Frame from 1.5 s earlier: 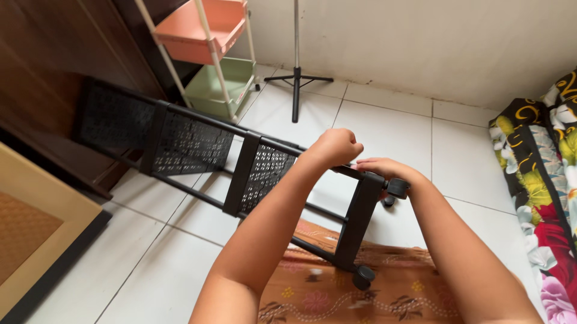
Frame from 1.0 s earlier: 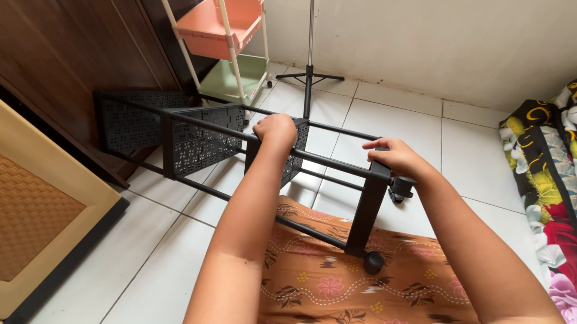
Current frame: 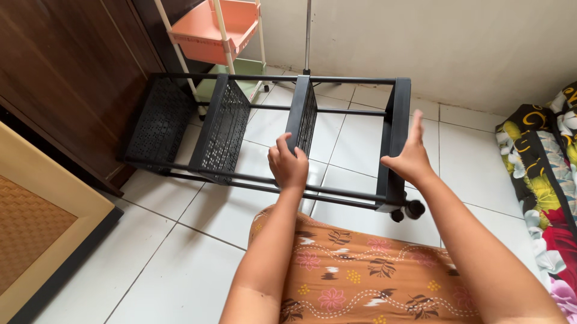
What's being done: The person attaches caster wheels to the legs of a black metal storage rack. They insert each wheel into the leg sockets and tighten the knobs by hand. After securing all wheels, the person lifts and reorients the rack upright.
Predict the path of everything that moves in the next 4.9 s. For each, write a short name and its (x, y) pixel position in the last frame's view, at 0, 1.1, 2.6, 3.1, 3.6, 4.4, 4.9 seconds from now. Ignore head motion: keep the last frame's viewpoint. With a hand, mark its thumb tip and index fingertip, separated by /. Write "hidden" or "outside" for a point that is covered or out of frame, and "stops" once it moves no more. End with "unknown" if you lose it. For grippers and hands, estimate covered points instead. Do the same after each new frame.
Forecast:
black metal storage rack: (269, 135) (262, 147) (283, 136) (270, 143) stops
black caster wheel: hidden hidden (405, 185) (425, 146) stops
left hand: (296, 150)/(287, 135) (408, 123)/(397, 99) (413, 129)/(409, 122) (419, 123)/(410, 115) (418, 127)/(410, 118) stops
right hand: (384, 159)/(416, 117) (378, 185)/(399, 158) (403, 191)/(408, 183) (427, 147)/(419, 142) (418, 141)/(415, 143) stops

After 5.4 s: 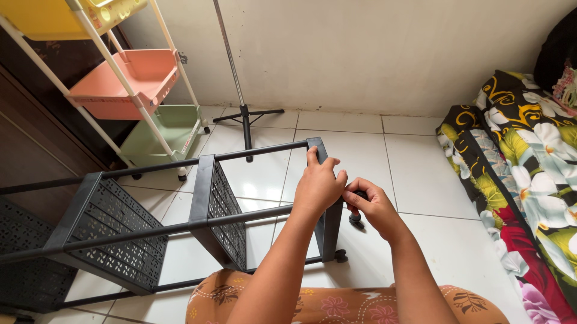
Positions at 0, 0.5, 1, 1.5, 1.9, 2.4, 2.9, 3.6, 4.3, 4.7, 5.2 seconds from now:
right hand: (345, 193)/(347, 198) (344, 198)/(348, 204) (346, 208)/(345, 204) (346, 206)/(346, 198) (345, 204)/(345, 198) (344, 202)/(344, 196) (345, 200)/(345, 194) stops

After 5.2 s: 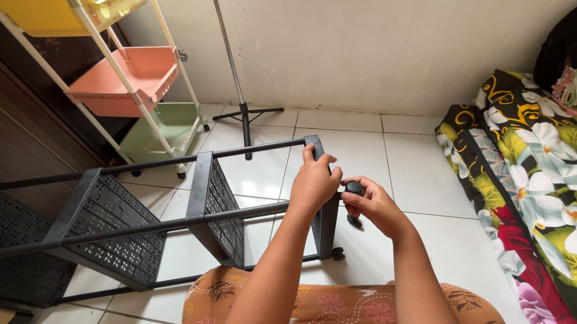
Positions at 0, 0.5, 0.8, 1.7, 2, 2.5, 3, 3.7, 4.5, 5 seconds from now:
black caster wheel: (353, 189) (354, 189) (355, 189) (354, 191) (352, 191) (353, 197) (356, 202) (364, 211) (346, 213) (347, 211)
left hand: (337, 170)/(332, 162) (338, 171)/(333, 163) (337, 170)/(332, 162) (330, 164)/(304, 147) (332, 165)/(303, 147) (332, 172)/(305, 148) (335, 177)/(308, 151) (344, 185)/(320, 155) (329, 186)/(308, 156) (331, 184)/(307, 156)
right hand: (345, 194)/(341, 185) (345, 191)/(339, 185) (344, 196)/(341, 185) (342, 203)/(343, 185) (347, 190)/(344, 184) (353, 181)/(347, 190) (357, 174)/(352, 195) (371, 179)/(361, 204) (357, 184)/(343, 206) (357, 182)/(342, 203)

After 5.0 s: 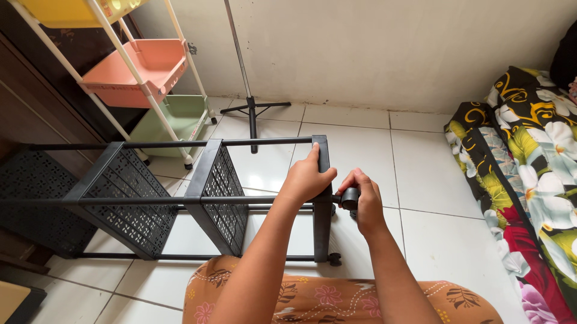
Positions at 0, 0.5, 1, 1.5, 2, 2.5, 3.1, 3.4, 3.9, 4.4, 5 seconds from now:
left hand: (334, 172)/(312, 144) (324, 159)/(310, 163) stops
right hand: (360, 170)/(344, 191) (353, 172)/(341, 196) (355, 170)/(344, 194) (354, 170)/(342, 193) (361, 169)/(346, 183) (347, 188)/(345, 182) (349, 176)/(346, 192) (349, 178)/(349, 194) (350, 176)/(347, 194) (347, 173)/(340, 187) (340, 176)/(336, 190)

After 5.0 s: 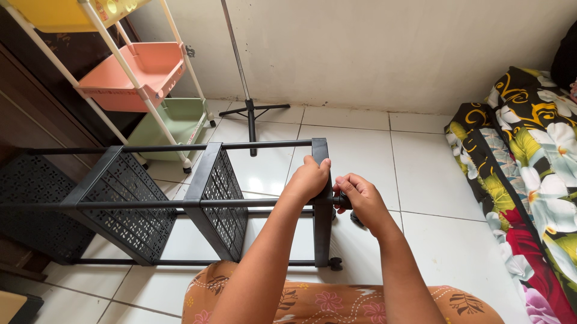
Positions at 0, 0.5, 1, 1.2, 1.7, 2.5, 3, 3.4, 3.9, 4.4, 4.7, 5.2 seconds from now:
black caster wheel: (344, 200) (338, 201) (336, 198) (334, 196) (345, 200) (345, 199) (344, 204) (345, 213) (348, 223) stops
black caster wheel: (355, 218) (355, 218) (355, 218) (355, 218) (355, 218) (356, 215) (363, 197) (350, 143) (344, 147) (345, 153) stops
left hand: (326, 160)/(312, 167) (325, 159)/(311, 167) (324, 159)/(313, 171) (323, 159)/(311, 170) (326, 160)/(307, 155) (330, 162)/(310, 149) (328, 166)/(312, 159) (330, 147)/(314, 156) (331, 143)/(321, 158) (330, 144)/(322, 156) (330, 144)/(322, 157) (325, 139)/(319, 151)
right hand: (340, 178)/(336, 192) (337, 177)/(336, 197) (347, 174)/(336, 197) (345, 176)/(335, 199) (364, 173)/(352, 180) (351, 229)/(358, 213) (356, 197)/(364, 190) (346, 150)/(355, 141) (339, 157)/(352, 146) stops

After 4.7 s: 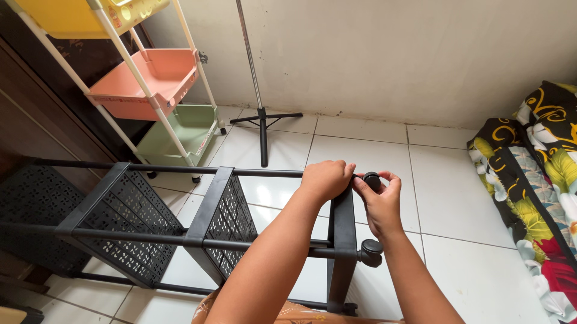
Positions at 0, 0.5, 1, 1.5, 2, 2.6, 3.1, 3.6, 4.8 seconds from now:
black caster wheel: (371, 182) (371, 180) (366, 174) stops
left hand: (351, 165)/(342, 178) (347, 159)/(339, 170) (349, 161)/(339, 172) (351, 161)/(340, 173) (356, 174)/(351, 171) (353, 179)/(352, 174) (352, 178)/(352, 173) (352, 178)/(352, 173) (367, 177)/(358, 166)
right hand: (360, 180)/(378, 173) (358, 179)/(376, 170) (354, 179)/(370, 165) (375, 176)/(371, 162) (375, 179)/(374, 163) (372, 178)/(372, 165) (371, 177)/(371, 165) (368, 179)/(371, 163) (373, 178)/(372, 165)

